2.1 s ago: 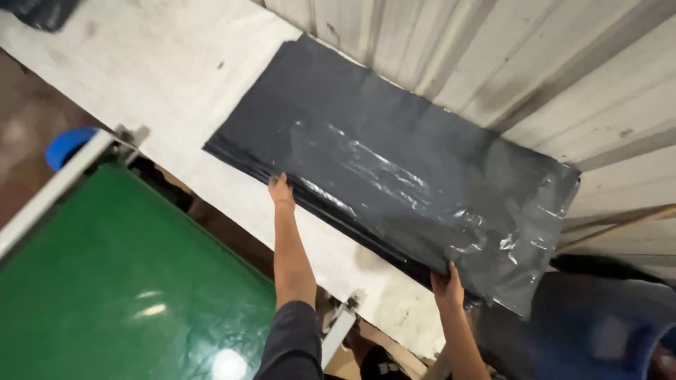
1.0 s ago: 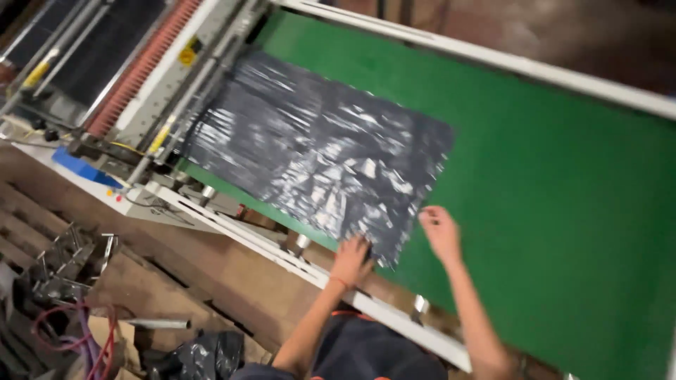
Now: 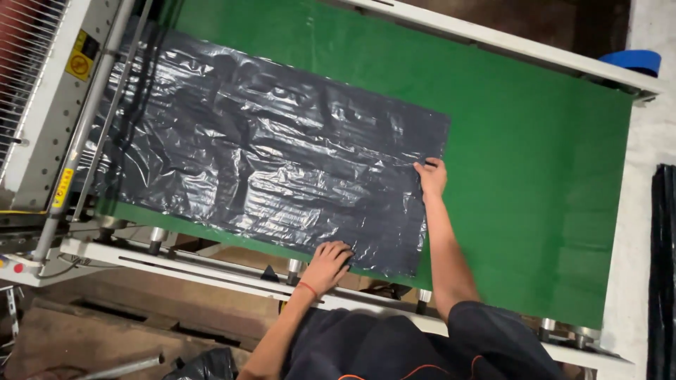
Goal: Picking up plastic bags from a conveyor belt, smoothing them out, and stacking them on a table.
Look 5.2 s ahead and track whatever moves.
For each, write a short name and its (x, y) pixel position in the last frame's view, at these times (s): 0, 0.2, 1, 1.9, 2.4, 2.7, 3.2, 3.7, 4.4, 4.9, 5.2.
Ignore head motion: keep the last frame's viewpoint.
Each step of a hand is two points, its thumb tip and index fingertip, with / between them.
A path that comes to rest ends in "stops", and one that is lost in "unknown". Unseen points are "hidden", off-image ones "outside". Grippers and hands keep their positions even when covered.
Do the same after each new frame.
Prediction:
bunch of dark grey plastic bags: (280, 158) (275, 153) (284, 164) (275, 161) (278, 162) (274, 163) (263, 163) (263, 163) (279, 165) (275, 164) (272, 167)
left hand: (348, 266)/(351, 254) (349, 267)/(352, 255) (347, 274)/(348, 255) (332, 275)/(325, 248) (332, 278)/(328, 253) (334, 276)/(329, 253) (321, 269)/(317, 249) (341, 277)/(335, 252) (337, 270)/(329, 243) stops
right hand: (415, 162)/(427, 160) (416, 162)/(428, 158) (397, 167)/(404, 169) (412, 169)/(423, 169) (412, 172)/(423, 169) (412, 174)/(423, 170) (380, 165)/(383, 164) (410, 155)/(396, 168) (409, 170)/(419, 172) stops

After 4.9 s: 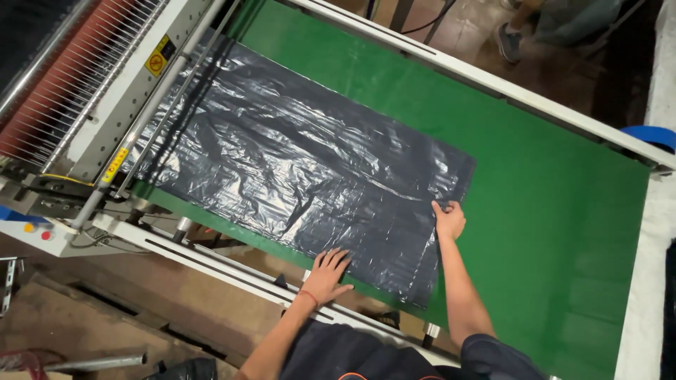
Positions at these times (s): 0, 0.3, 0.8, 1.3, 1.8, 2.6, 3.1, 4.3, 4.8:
right hand: (434, 203)/(447, 204) (434, 201)/(448, 205) (429, 186)/(412, 192) (439, 195)/(447, 200) (434, 200)/(442, 202) (419, 199)/(428, 204) (436, 181)/(409, 187) (432, 198)/(442, 201) (422, 187)/(429, 185)

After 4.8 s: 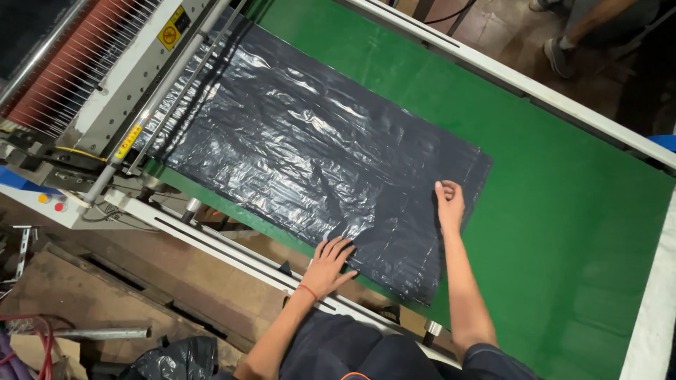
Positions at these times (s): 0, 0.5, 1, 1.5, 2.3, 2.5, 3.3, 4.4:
right hand: (438, 184)/(445, 183) (446, 175)/(421, 180) (449, 187)/(451, 192) (450, 193)/(463, 197) (421, 186)/(427, 184) (426, 178)/(415, 181) (447, 192)/(458, 198) (424, 192)/(435, 193)

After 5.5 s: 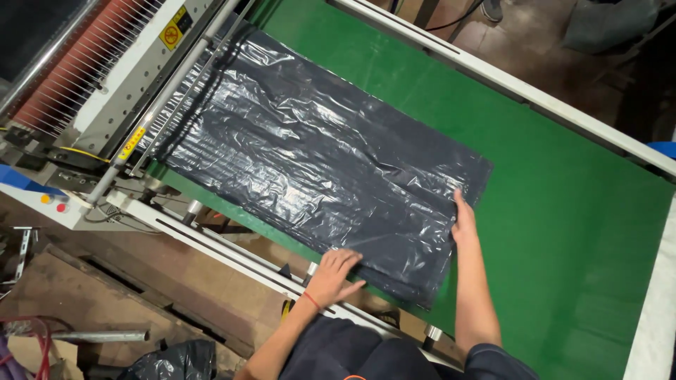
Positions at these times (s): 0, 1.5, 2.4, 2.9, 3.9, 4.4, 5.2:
bunch of dark grey plastic bags: (327, 169) (327, 173) (329, 176) (328, 176) (327, 170) (327, 170) (641, 276)
left hand: (366, 284)/(362, 256) (362, 286)/(358, 258) (367, 291)/(365, 262) (362, 288)/(360, 264) (363, 291)/(362, 276) (414, 293)/(412, 295) (562, 312)/(536, 299)
right hand: (461, 189)/(451, 192) (434, 194)/(444, 192) (455, 179)/(465, 179) (459, 180)/(469, 184) (459, 219)/(453, 220) (472, 334)/(451, 328) outside

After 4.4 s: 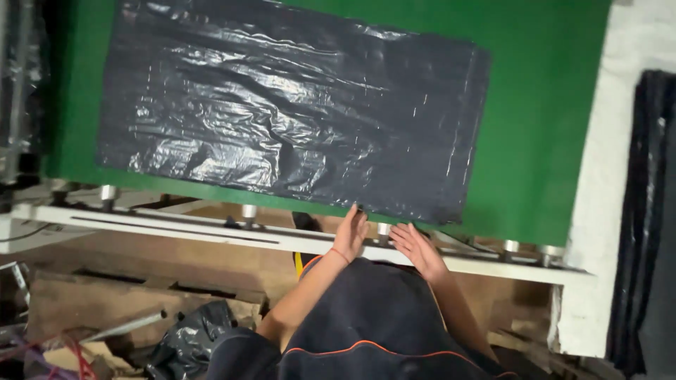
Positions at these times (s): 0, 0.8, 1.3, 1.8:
bunch of dark grey plastic bags: (290, 111) (550, 112) outside outside
left hand: (357, 203)/(361, 205) (478, 175)/(460, 170) outside outside
right hand: (410, 222)/(397, 223) outside outside outside

